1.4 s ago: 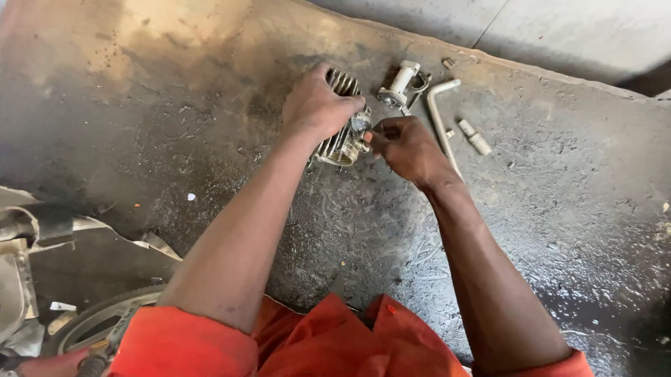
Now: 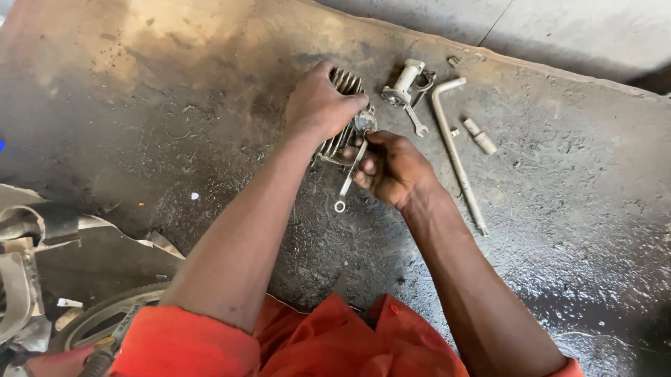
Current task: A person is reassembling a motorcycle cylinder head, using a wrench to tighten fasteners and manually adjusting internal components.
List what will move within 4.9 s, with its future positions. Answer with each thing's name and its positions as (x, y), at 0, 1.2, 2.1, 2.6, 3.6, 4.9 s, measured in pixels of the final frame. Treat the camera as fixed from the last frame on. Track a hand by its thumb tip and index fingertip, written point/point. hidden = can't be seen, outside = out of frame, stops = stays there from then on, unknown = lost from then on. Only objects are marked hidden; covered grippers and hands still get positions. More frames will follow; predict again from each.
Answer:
silver combination wrench: (352, 172) (381, 177) (385, 178) (392, 131) (384, 170) (366, 179)
right hand: (368, 135)/(362, 140) (365, 135)/(360, 155) (367, 143)/(363, 161) (368, 137)/(368, 139) (367, 136)/(363, 143) (367, 134)/(355, 155)

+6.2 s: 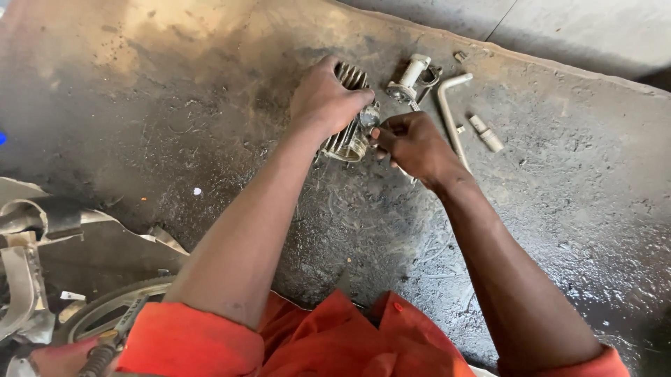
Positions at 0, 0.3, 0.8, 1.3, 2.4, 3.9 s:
silver combination wrench: (399, 167) (387, 171) (388, 172) (394, 169) (362, 165) (395, 122)
right hand: (373, 135)/(372, 151) (370, 137)/(366, 150) (371, 138)/(365, 150) (371, 134)/(369, 140) (374, 132)/(370, 135) (376, 132)/(373, 111)

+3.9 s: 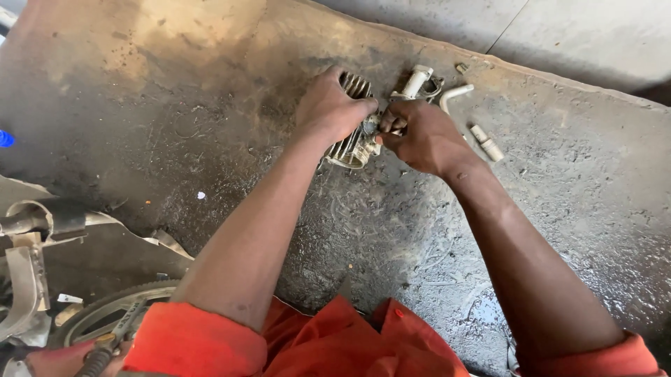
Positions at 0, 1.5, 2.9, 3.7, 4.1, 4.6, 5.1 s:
silver combination wrench: (398, 131) (375, 179) (409, 161) (405, 124) (405, 131) (396, 172) (386, 155)
right hand: (380, 141)/(376, 120) (378, 138)/(369, 145) (380, 137)/(384, 159) (382, 134)/(384, 135) (380, 138)/(382, 146) (376, 132)/(375, 153) (378, 136)/(381, 157)

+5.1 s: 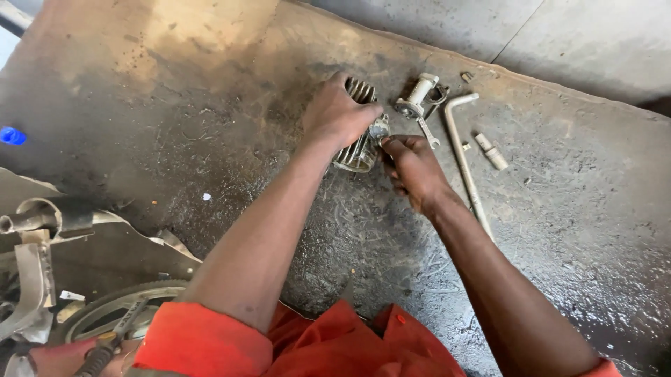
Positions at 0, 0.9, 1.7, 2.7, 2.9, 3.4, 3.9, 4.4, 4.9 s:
silver combination wrench: (391, 162) (415, 146) (389, 182) (386, 182) (376, 175) (410, 173) (388, 183) (409, 170) (389, 180)
right hand: (383, 143)/(386, 164) (382, 146)/(389, 161) (384, 142)/(375, 151) (384, 140)/(372, 147) (380, 142)/(370, 141) (380, 142)/(387, 158) (384, 138)/(376, 147) (381, 143)/(384, 158) (384, 138)/(375, 147)

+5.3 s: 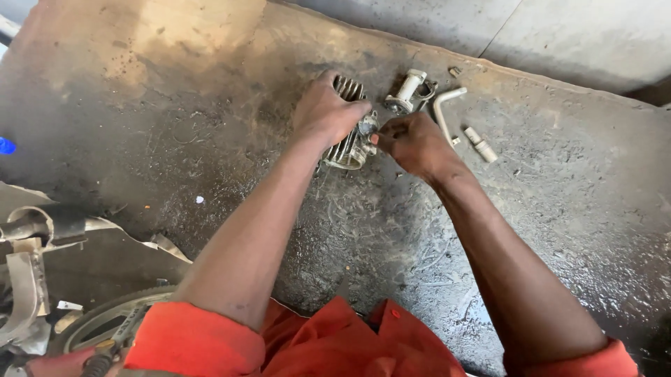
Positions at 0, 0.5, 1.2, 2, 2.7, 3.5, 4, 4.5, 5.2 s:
silver combination wrench: (399, 135) (385, 177) (398, 165) (396, 136) (395, 139) (391, 163) (393, 178) (382, 177) (382, 177)
left hand: (378, 107)/(342, 84) (379, 110)/(340, 84) (368, 109)/(337, 77) (369, 107)/(336, 77) (369, 106)/(334, 76) (379, 110)/(341, 81) (380, 109)/(340, 82) (377, 110)/(347, 86) (376, 111)/(352, 94)
right hand: (376, 138)/(373, 142) (369, 139)/(362, 157) (370, 142)/(367, 156) (368, 141)/(367, 143) (370, 140)/(366, 147) (371, 138)/(370, 156) (369, 139)/(366, 157) (370, 136)/(361, 152) (372, 137)/(366, 149)

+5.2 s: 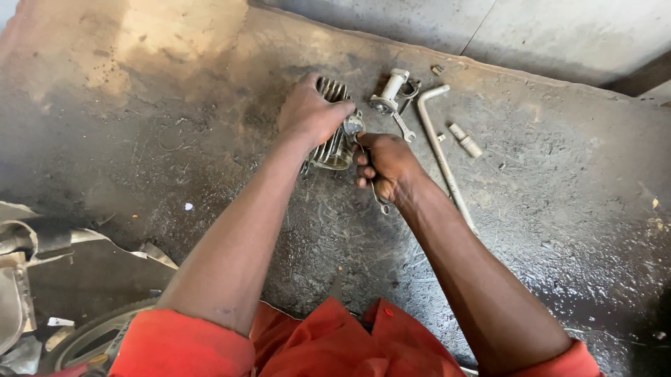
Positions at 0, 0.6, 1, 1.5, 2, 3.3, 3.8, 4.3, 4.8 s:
silver combination wrench: (370, 175) (373, 173) (365, 176) (366, 178) (385, 165) (357, 173) (381, 130) (365, 172) (381, 132)
left hand: (361, 109)/(337, 93) (360, 108)/(333, 91) (353, 108)/(321, 76) (354, 109)/(323, 78) (354, 107)/(320, 79) (350, 109)/(323, 79) (350, 108)/(325, 80) (351, 109)/(325, 81) (355, 106)/(320, 78)

